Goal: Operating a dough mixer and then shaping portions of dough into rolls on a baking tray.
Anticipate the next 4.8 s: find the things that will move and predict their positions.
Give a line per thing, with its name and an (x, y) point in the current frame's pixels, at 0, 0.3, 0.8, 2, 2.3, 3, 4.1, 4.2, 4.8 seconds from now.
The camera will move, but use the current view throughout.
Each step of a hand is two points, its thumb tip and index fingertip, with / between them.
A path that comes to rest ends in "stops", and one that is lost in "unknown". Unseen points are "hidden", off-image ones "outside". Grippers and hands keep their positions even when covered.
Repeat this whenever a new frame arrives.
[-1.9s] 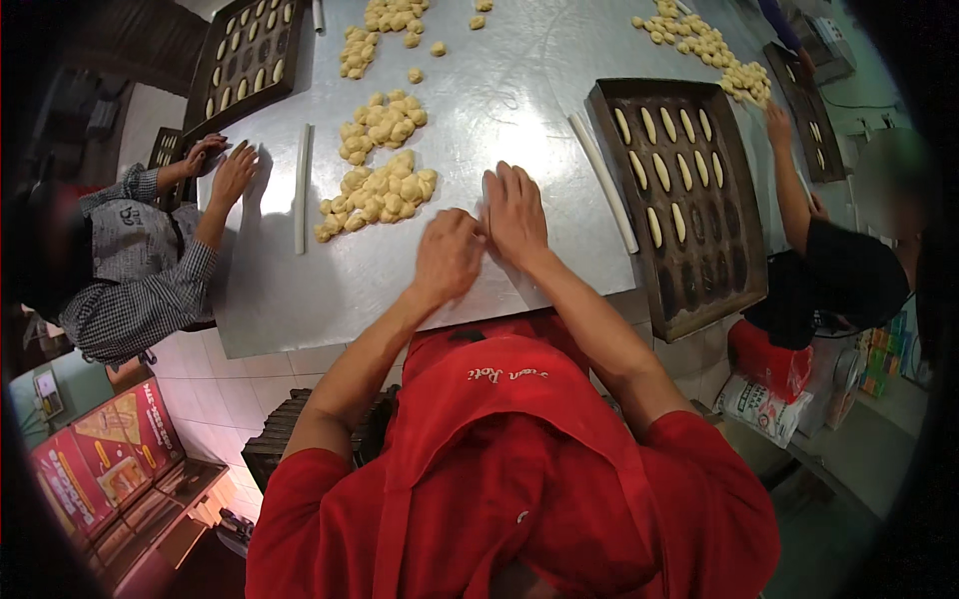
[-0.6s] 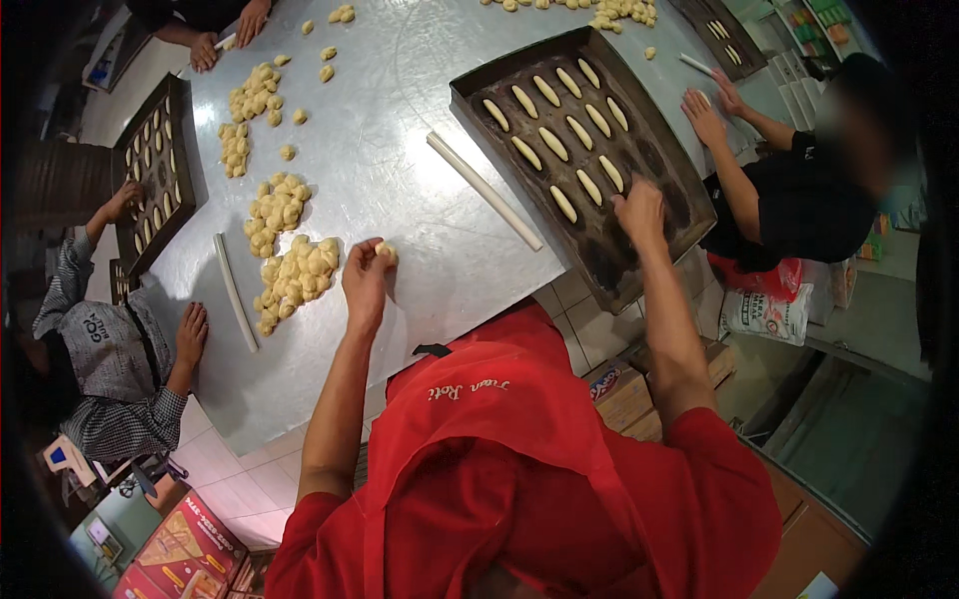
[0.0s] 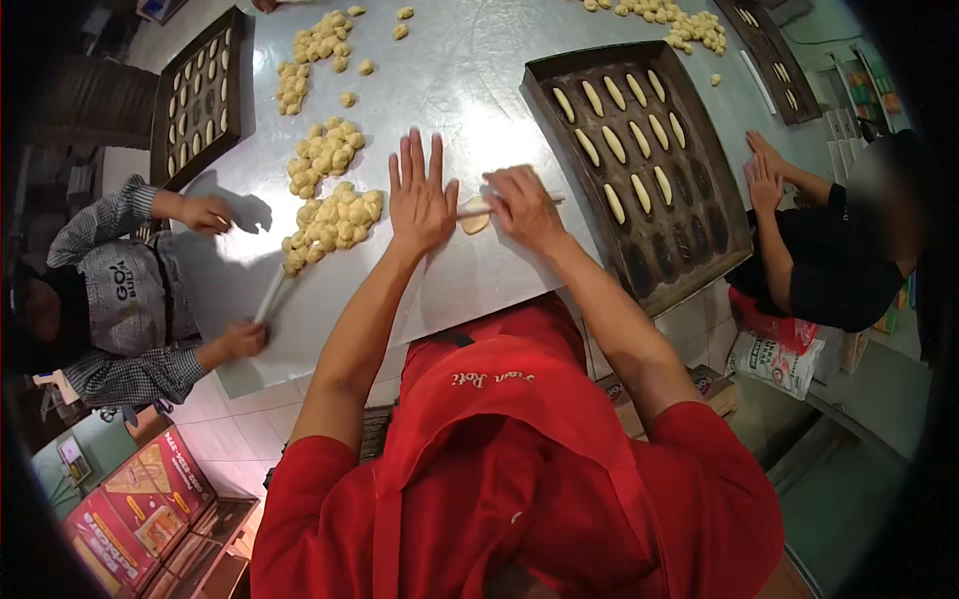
white rolling pin: (489, 207) (476, 232) (550, 173) (550, 173) (550, 173) (493, 211) (545, 190) stops
piece of yellow dough: (475, 217) (478, 217) (479, 236) (584, 167) (685, 184) stops
piece of yellow dough: hidden hidden hidden (337, 180) (411, 216) (477, 217) hidden hidden (488, 239)
left hand: (457, 190)/(444, 145) (473, 278)/(476, 237) (477, 286)/(479, 247) (342, 176)/(330, 176) (417, 216)/(407, 202) (457, 183)/(442, 140) (403, 228)/(398, 213) (350, 205)/(346, 181) (310, 118)/(292, 112)
right hand: (495, 204)/(494, 187) (505, 253)/(513, 230) (496, 260)/(488, 241) (596, 175)/(602, 170) (686, 210)/(699, 193) (489, 212)/(483, 189) (445, 251)/(452, 199) (453, 271)/(460, 220) (503, 245)/(501, 233)

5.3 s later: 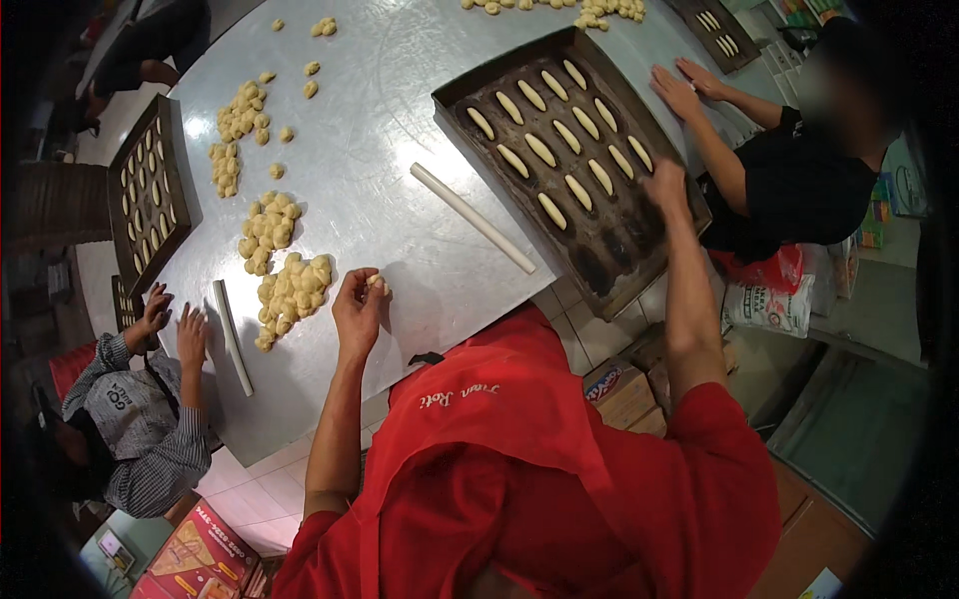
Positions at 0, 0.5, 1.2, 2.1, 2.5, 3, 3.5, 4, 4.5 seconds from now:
white rolling pin: (474, 217) (458, 255) (450, 227) (445, 241) (445, 241) (445, 241) (433, 289) (422, 284) (461, 195)
piece of yellow dough: (376, 282) (419, 273) (417, 273) (420, 287) (422, 293) (587, 254) stops
piece of yellow dough: hidden hidden hidden hidden (346, 258) (375, 278) (417, 276) (418, 266) (421, 285)
left hand: (382, 285)/(376, 272) (424, 300)/(416, 266) (430, 313)/(424, 277) (290, 250)/(274, 237) (358, 263)/(343, 250) (383, 279)/(375, 268) (420, 296)/(408, 257) (429, 328)/(419, 288) (430, 327)/(422, 295)
right hand: (649, 176)/(653, 168) (462, 263)/(461, 245) (458, 247)/(462, 226) (376, 280)/(371, 232) (443, 297)/(435, 278) (604, 261)/(610, 245) (454, 283)/(445, 267) (459, 287)/(458, 262) (437, 294)/(426, 280)

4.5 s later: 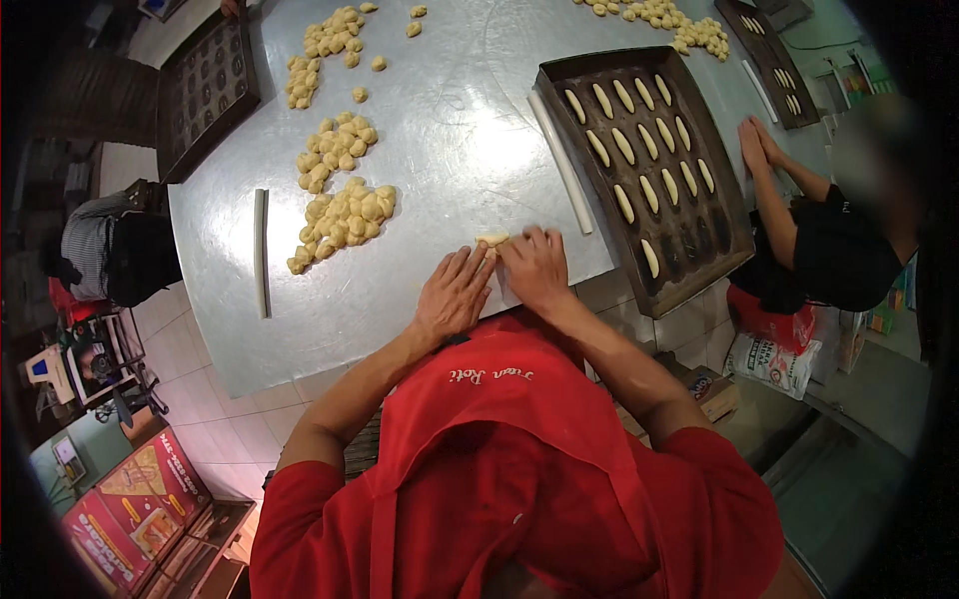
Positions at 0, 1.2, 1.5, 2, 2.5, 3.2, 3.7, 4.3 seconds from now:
white rolling pin: (562, 162) (562, 162) (562, 162) (527, 236) (518, 210) (559, 188) stops
piece of yellow dough: (493, 240) (680, 211) (678, 227) (675, 247) stops
piece of yellow dough: hidden (431, 221) (459, 216) (506, 227) (498, 220) hidden hidden (750, 225)
left hand: (486, 285)/(489, 250) (439, 220)/(430, 215) (463, 219)/(455, 209) (489, 234)/(487, 190) (497, 275)/(495, 232) (441, 227)/(440, 211) (371, 147)/(366, 137) (442, 212)/(442, 210)
right hand: (504, 254)/(499, 236) (681, 230)/(695, 219) (650, 237)/(662, 215) (527, 242)/(526, 219) (529, 229)/(537, 212) (468, 221)/(472, 184) (458, 232)/(464, 195) (733, 231)/(749, 226)

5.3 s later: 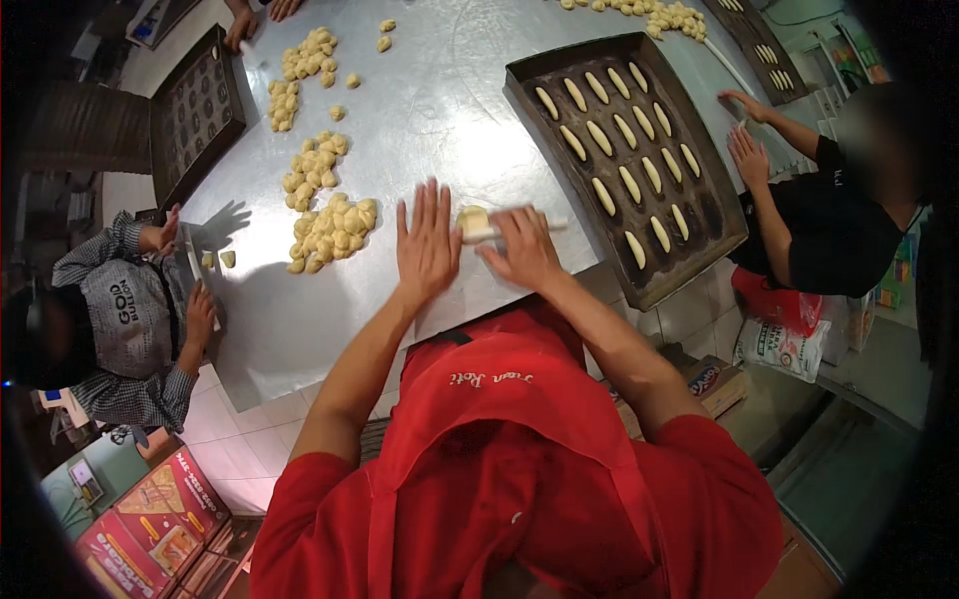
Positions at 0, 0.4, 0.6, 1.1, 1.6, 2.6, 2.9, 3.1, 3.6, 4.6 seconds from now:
white rolling pin: (491, 232) (560, 184) (560, 184) (560, 184) (560, 184) (526, 206) (481, 207) (487, 257) (558, 168) (558, 168)
piece of yellow dough: (474, 223) (475, 220) (478, 236) (477, 239) (476, 242) (699, 216) stops
piece of yellow dough: hidden hidden hidden hidden (420, 162) (467, 232) (463, 224) (467, 235) (467, 256) (464, 252)
left hand: (456, 228)/(441, 188) (477, 238)/(471, 206) (476, 280)/(474, 247) (341, 175)/(337, 153) (428, 158)/(413, 155) (470, 263)/(470, 234) (444, 194)/(423, 151) (454, 266)/(445, 222) (463, 273)/(462, 238) (290, 180)/(279, 181)
right hand: (486, 243)/(493, 220) (491, 218)/(482, 197) (493, 260)/(484, 241) (441, 260)/(450, 209) (496, 245)/(490, 237) (527, 215)/(530, 196) (473, 192)/(474, 168) (483, 266)/(490, 243) (487, 259)/(473, 233) (465, 262)/(462, 226)

